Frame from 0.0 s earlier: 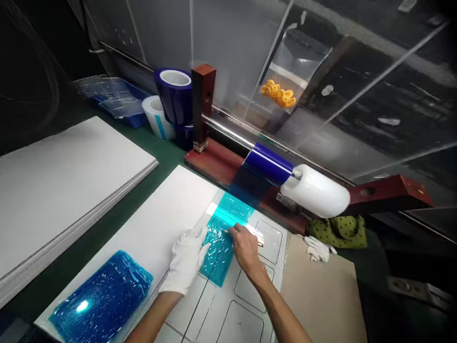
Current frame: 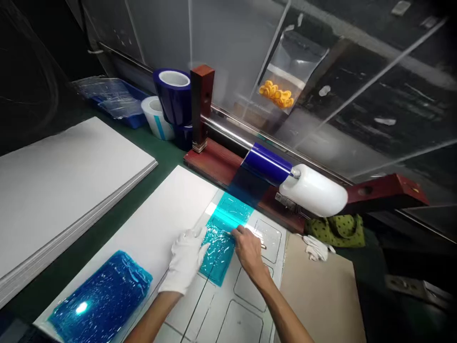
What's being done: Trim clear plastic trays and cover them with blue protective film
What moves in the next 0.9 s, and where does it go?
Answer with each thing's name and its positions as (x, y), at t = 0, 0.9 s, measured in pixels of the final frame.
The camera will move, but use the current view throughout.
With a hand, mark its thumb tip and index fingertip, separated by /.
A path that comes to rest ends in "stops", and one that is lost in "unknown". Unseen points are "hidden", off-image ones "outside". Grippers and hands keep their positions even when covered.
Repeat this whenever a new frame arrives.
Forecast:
slim utility knife: (259, 244) (233, 289)
left hand: (206, 242)/(206, 228) (204, 276)/(203, 271)
right hand: (238, 236)/(233, 239) (236, 296)/(234, 294)

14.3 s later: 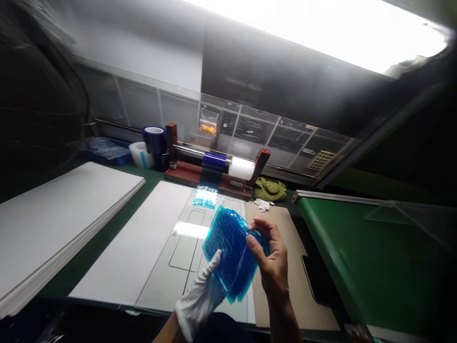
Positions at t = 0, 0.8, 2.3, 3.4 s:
stack of blue film pieces: (233, 252) (124, 257) (117, 250) (117, 250)
slim utility knife: hidden (262, 276) (267, 244) (287, 260)
clear film strip from white roll: hidden (231, 208) (232, 205) (241, 256)
left hand: (219, 252)/(232, 247) (126, 237)/(112, 232) (229, 205)/(228, 206) (232, 303)/(228, 303)
right hand: (249, 235)/(255, 220) (265, 280)/(269, 283) (269, 244)/(268, 250) (268, 324)/(261, 337)

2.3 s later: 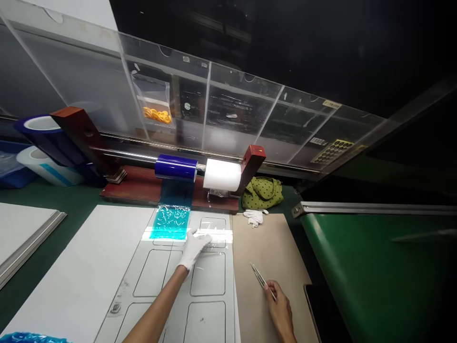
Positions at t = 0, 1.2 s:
slim utility knife: (263, 282) outside
clear film strip from white roll: (213, 229) outside
left hand: (208, 232)/(208, 231) outside
right hand: (267, 284)/(265, 287) outside

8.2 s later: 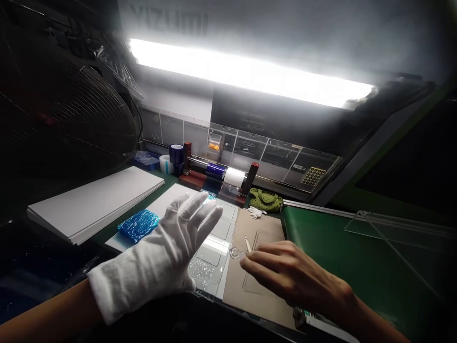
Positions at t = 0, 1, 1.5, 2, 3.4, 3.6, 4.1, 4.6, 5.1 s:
slim utility knife: (248, 246) (248, 246) (248, 246) (248, 246) (235, 322) outside outside outside outside
clear plastic tray: (208, 259) (186, 237) (185, 249) hidden (204, 321) outside outside outside outside
clear plastic tray: (263, 262) (229, 254) (227, 262) (223, 289) (239, 268) stops
clear plastic sprue: (236, 253) (207, 233) (205, 242) (199, 268) hidden hidden hidden hidden hidden
left hand: (200, 281)/(220, 206) (182, 255)/(196, 212) (183, 271)/(195, 220) unknown
right hand: (252, 264)/(246, 269) (226, 270)/(226, 215) (223, 284)/(230, 227) (215, 308)/(224, 242) (238, 318)/(229, 340) outside unknown

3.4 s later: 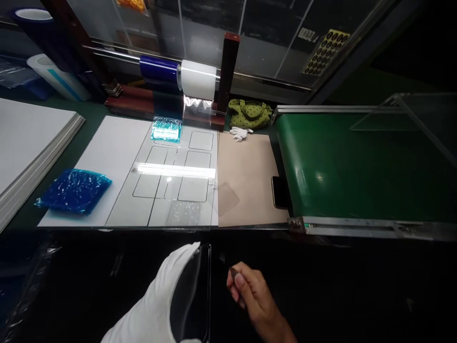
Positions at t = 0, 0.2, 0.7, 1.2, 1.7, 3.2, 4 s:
slim utility knife: (234, 274) (252, 342) outside outside (278, 306) (260, 206) (260, 206)
clear plastic tray: (194, 295) outside outside outside outside (191, 204) (183, 192)
left hand: outside/(194, 248) outside/(217, 284) outside outside outside/(206, 331) (142, 265)/(188, 258) (147, 252)/(177, 245)
right hand: (237, 274)/(229, 289) outside outside unknown

